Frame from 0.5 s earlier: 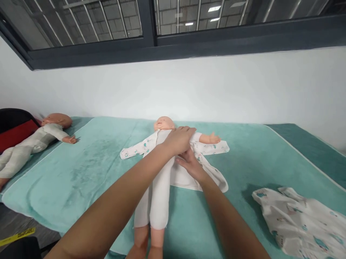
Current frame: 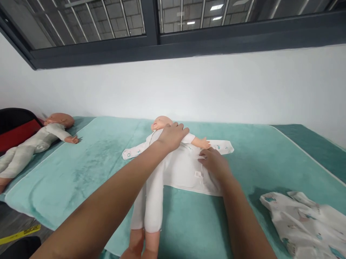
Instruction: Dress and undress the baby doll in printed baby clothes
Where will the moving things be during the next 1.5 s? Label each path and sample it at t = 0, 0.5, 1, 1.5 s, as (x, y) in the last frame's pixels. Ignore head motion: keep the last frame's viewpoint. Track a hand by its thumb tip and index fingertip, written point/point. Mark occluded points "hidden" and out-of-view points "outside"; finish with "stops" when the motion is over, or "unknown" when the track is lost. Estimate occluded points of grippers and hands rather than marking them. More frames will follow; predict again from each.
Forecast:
baby doll with white cloth body: (157, 167) (158, 167) (171, 166) (162, 172)
printed long-sleeved baby shirt: (184, 165) (189, 166) (188, 160) (165, 155)
left hand: (176, 138)/(184, 136) (182, 141)/(184, 138) (186, 138)/(190, 138) outside
right hand: (201, 160)/(202, 159) (218, 144)/(212, 142) (199, 167)/(190, 148) (191, 164)/(186, 157)

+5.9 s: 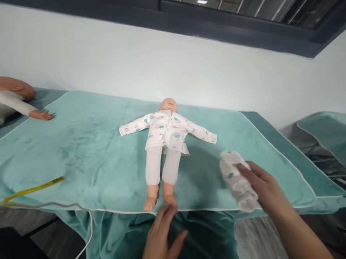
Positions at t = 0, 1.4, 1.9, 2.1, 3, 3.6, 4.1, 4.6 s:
printed baby pants: (239, 181) (178, 146) (171, 154) (163, 152) (167, 150) (174, 204) (176, 209) (174, 184)
right hand: (238, 166)/(235, 171) (170, 117)/(177, 124) (179, 107)/(185, 105) (169, 137)/(164, 137) (174, 109)/(164, 119) (178, 185)/(171, 186) (180, 197)/(178, 198) (192, 173)/(180, 167)

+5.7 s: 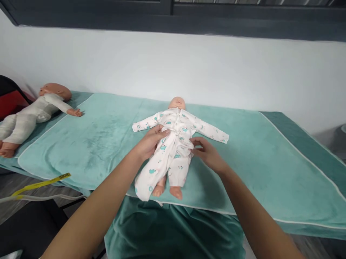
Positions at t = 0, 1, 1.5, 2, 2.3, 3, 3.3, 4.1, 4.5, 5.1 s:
printed baby pants: (169, 160) (164, 160) (167, 160) (164, 161) (165, 162) (160, 188) (162, 184) (165, 164) stops
left hand: (171, 132)/(166, 134) (165, 143)/(169, 140) (163, 143)/(167, 140) (159, 147)/(162, 144) (156, 142)/(159, 139) (143, 195)/(140, 188) (148, 185)/(147, 177) (154, 145)/(153, 145) (159, 145)/(164, 137) (133, 133)/(136, 133)
right hand: (191, 149)/(189, 143) (165, 139)/(167, 143) (166, 145)/(164, 144) (162, 148)/(158, 144) (161, 149)/(157, 149) (160, 173)/(161, 171) (158, 172)/(160, 169) (167, 152)/(171, 149) (176, 146)/(178, 141) (225, 153)/(228, 153)

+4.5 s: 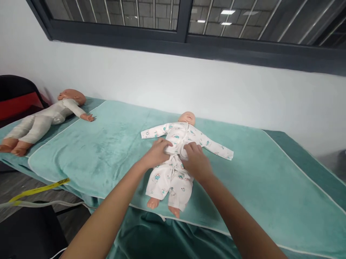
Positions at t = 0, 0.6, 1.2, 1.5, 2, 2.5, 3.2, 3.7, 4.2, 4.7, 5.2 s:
baby doll with white cloth body: (177, 155) (177, 155) (177, 155) (177, 155) (177, 155) (177, 155) (181, 150) (182, 151) (181, 148) stops
printed baby pants: (171, 177) (172, 177) (170, 183) (171, 174) (176, 163) (176, 163) (179, 164) (179, 166) (179, 162) (179, 161) (179, 164)
left hand: (167, 156)/(172, 149) (143, 142)/(144, 142) (158, 164)/(161, 166) (166, 147)/(165, 149) (169, 130)/(168, 130) (172, 127)/(171, 130) (170, 135)/(170, 137) (170, 144)/(172, 138) (174, 137)/(172, 133) stops
right hand: (183, 158)/(185, 153) (230, 169)/(233, 170) (188, 174)/(192, 171) (190, 158)/(196, 160) (195, 134)/(200, 138) (195, 134)/(193, 130) (198, 134)/(199, 140) (197, 144)/(197, 145) (193, 141)/(197, 139) (195, 140)/(195, 139) (193, 138)/(196, 136)

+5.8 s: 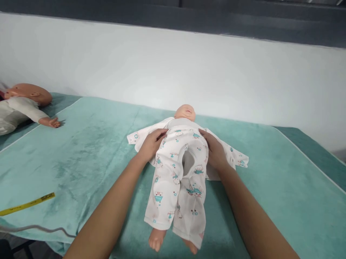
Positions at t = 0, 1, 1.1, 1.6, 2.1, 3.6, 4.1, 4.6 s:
printed baby pants: (179, 180) (177, 176) (178, 176) (177, 177) (177, 177) (174, 174) (188, 177) (183, 177)
left hand: (168, 137)/(171, 133) (163, 125)/(163, 126) (164, 126)/(164, 126) (164, 134)/(166, 132) (165, 133)/(166, 132) unknown
right hand: (200, 144)/(196, 138) (201, 127)/(204, 133) (199, 128)/(201, 133) (198, 129)/(196, 130) (195, 124)/(197, 127) (199, 145)/(193, 136) unknown

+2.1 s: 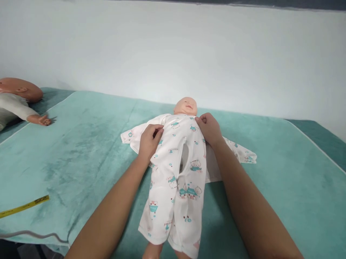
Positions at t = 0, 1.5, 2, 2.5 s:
printed baby pants: (176, 178) (173, 175) (188, 181) (182, 179)
right hand: (197, 119)/(200, 123) (202, 142)/(195, 133) unknown

